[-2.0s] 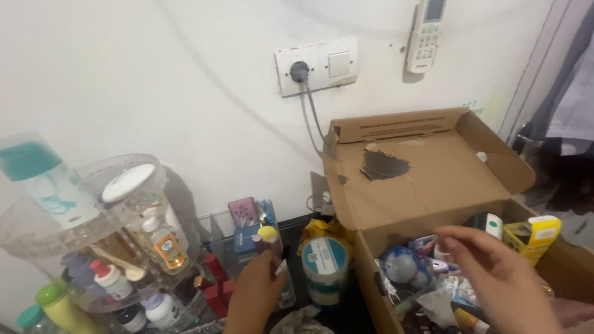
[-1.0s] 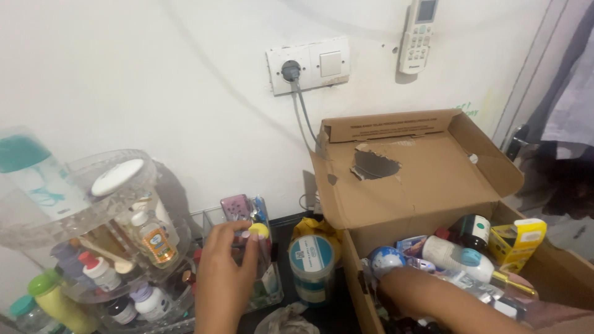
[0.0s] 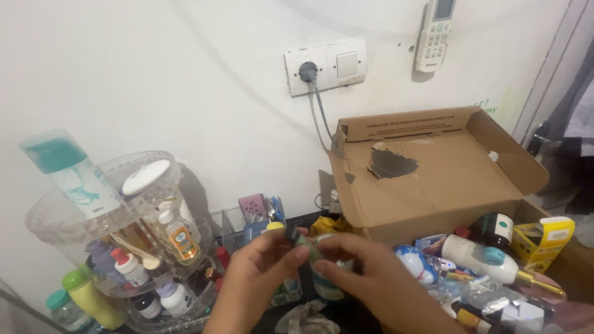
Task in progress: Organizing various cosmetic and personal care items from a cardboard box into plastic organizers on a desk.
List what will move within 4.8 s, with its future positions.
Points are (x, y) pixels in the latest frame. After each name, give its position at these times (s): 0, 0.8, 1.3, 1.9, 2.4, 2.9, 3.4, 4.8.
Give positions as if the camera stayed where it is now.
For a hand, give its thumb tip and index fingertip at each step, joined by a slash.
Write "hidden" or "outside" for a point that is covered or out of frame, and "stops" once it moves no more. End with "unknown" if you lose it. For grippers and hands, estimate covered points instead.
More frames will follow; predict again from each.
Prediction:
small green tube with black cap: (304, 245) (264, 247) (270, 250) hidden hidden (263, 266) stops
dark red lipstick tube: hidden hidden hidden hidden (438, 294) (452, 260) (371, 229) (228, 254)
left hand: (301, 254)/(301, 237) (273, 250)/(264, 240) (276, 257)/(267, 249) (278, 240)/(268, 225) (323, 238)/(316, 223) (447, 290)/(430, 259) (370, 256)/(360, 234) (235, 262)/(227, 241)
right hand: (321, 269)/(313, 252) (478, 243)/(467, 233) (457, 283)/(449, 277) (441, 329)/(447, 333) (448, 298)/(428, 284) (459, 266)/(450, 253) (449, 315)/(443, 311) (448, 268)/(433, 254)

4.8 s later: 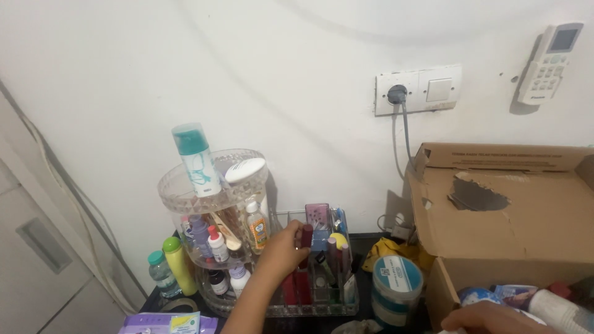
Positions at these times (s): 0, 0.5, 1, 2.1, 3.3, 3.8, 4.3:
dark red lipstick tube: (305, 243) (307, 243) (310, 250) (307, 252) stops
small green bottle with white cap: hidden hidden hidden (377, 240) (217, 171) (226, 175) (211, 184)
left hand: (307, 252)/(302, 232) (310, 252)/(305, 232) (312, 261)/(310, 243) (313, 258)/(308, 242) unknown

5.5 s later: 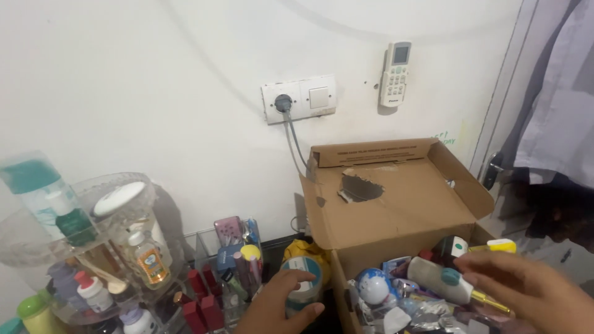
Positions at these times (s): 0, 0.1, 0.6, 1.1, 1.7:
left hand: (321, 304)/(311, 279) (326, 304)/(315, 278) (347, 311)/(338, 287) (355, 315)/(345, 294) (354, 313)/(345, 292)
right hand: (475, 274)/(467, 263) (480, 284)/(472, 275) (485, 308)/(478, 302) (448, 313)/(444, 309) (451, 304)/(444, 290)

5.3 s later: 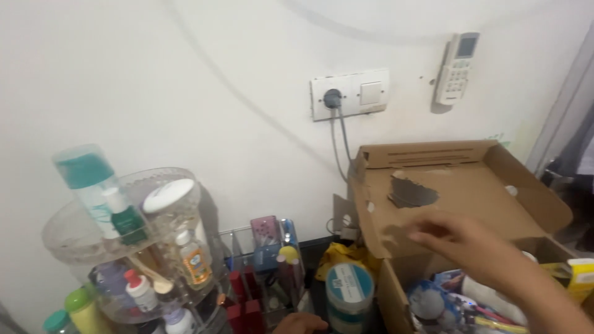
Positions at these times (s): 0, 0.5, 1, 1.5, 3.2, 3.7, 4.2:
dark medicine bottle with blue cap: (510, 271) (510, 271) (510, 276) (521, 266) (413, 317) (346, 309) (281, 319)
small yellow carton: (575, 280) (575, 280) (575, 280) (575, 280) (541, 286) hidden hidden
left hand: (317, 328)/(321, 320) (341, 314)/(351, 318) (359, 329)/(365, 321) outside/(388, 313) outside/(397, 300) outside/(334, 301) outside/(267, 310)
right hand: (410, 235)/(409, 227) (542, 280)/(538, 274) (510, 311)/(502, 292) (531, 279)/(531, 266) (561, 292)/(539, 258) unknown

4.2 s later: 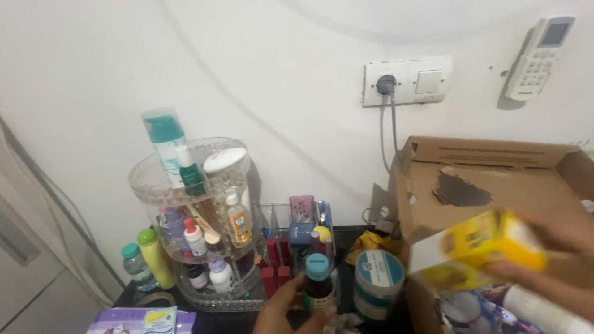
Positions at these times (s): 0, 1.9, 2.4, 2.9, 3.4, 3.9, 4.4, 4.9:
dark medicine bottle with blue cap: (318, 286) (236, 296) (206, 302) (197, 305) (195, 297) (191, 285) (195, 281) (195, 278)
left hand: (328, 312)/(308, 273) (232, 290)/(239, 278) (215, 309)/(197, 291) (206, 313)/(193, 295) (208, 304)/(196, 280) (203, 292)/(187, 269) (206, 288)/(193, 269) (207, 285)/(199, 266)

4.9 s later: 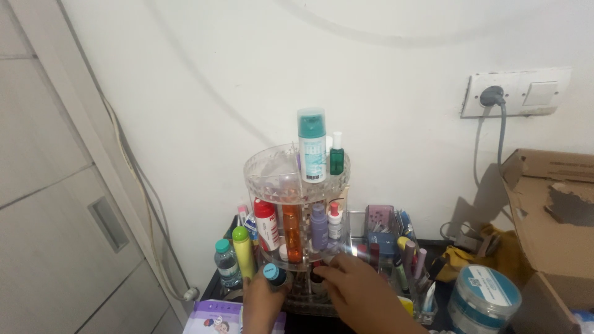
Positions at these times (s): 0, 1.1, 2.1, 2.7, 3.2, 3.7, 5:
dark medicine bottle with blue cap: (275, 277) (291, 269) (312, 275) stops
left hand: (288, 285)/(278, 266) (298, 290)/(287, 279) (351, 298)/(330, 271) (476, 326)/(461, 296) (492, 333)/(479, 306) (485, 331)/(471, 305) outside
right hand: (328, 289)/(316, 270) (338, 304)/(328, 288) (592, 313)/(590, 299) outside outside outside outside

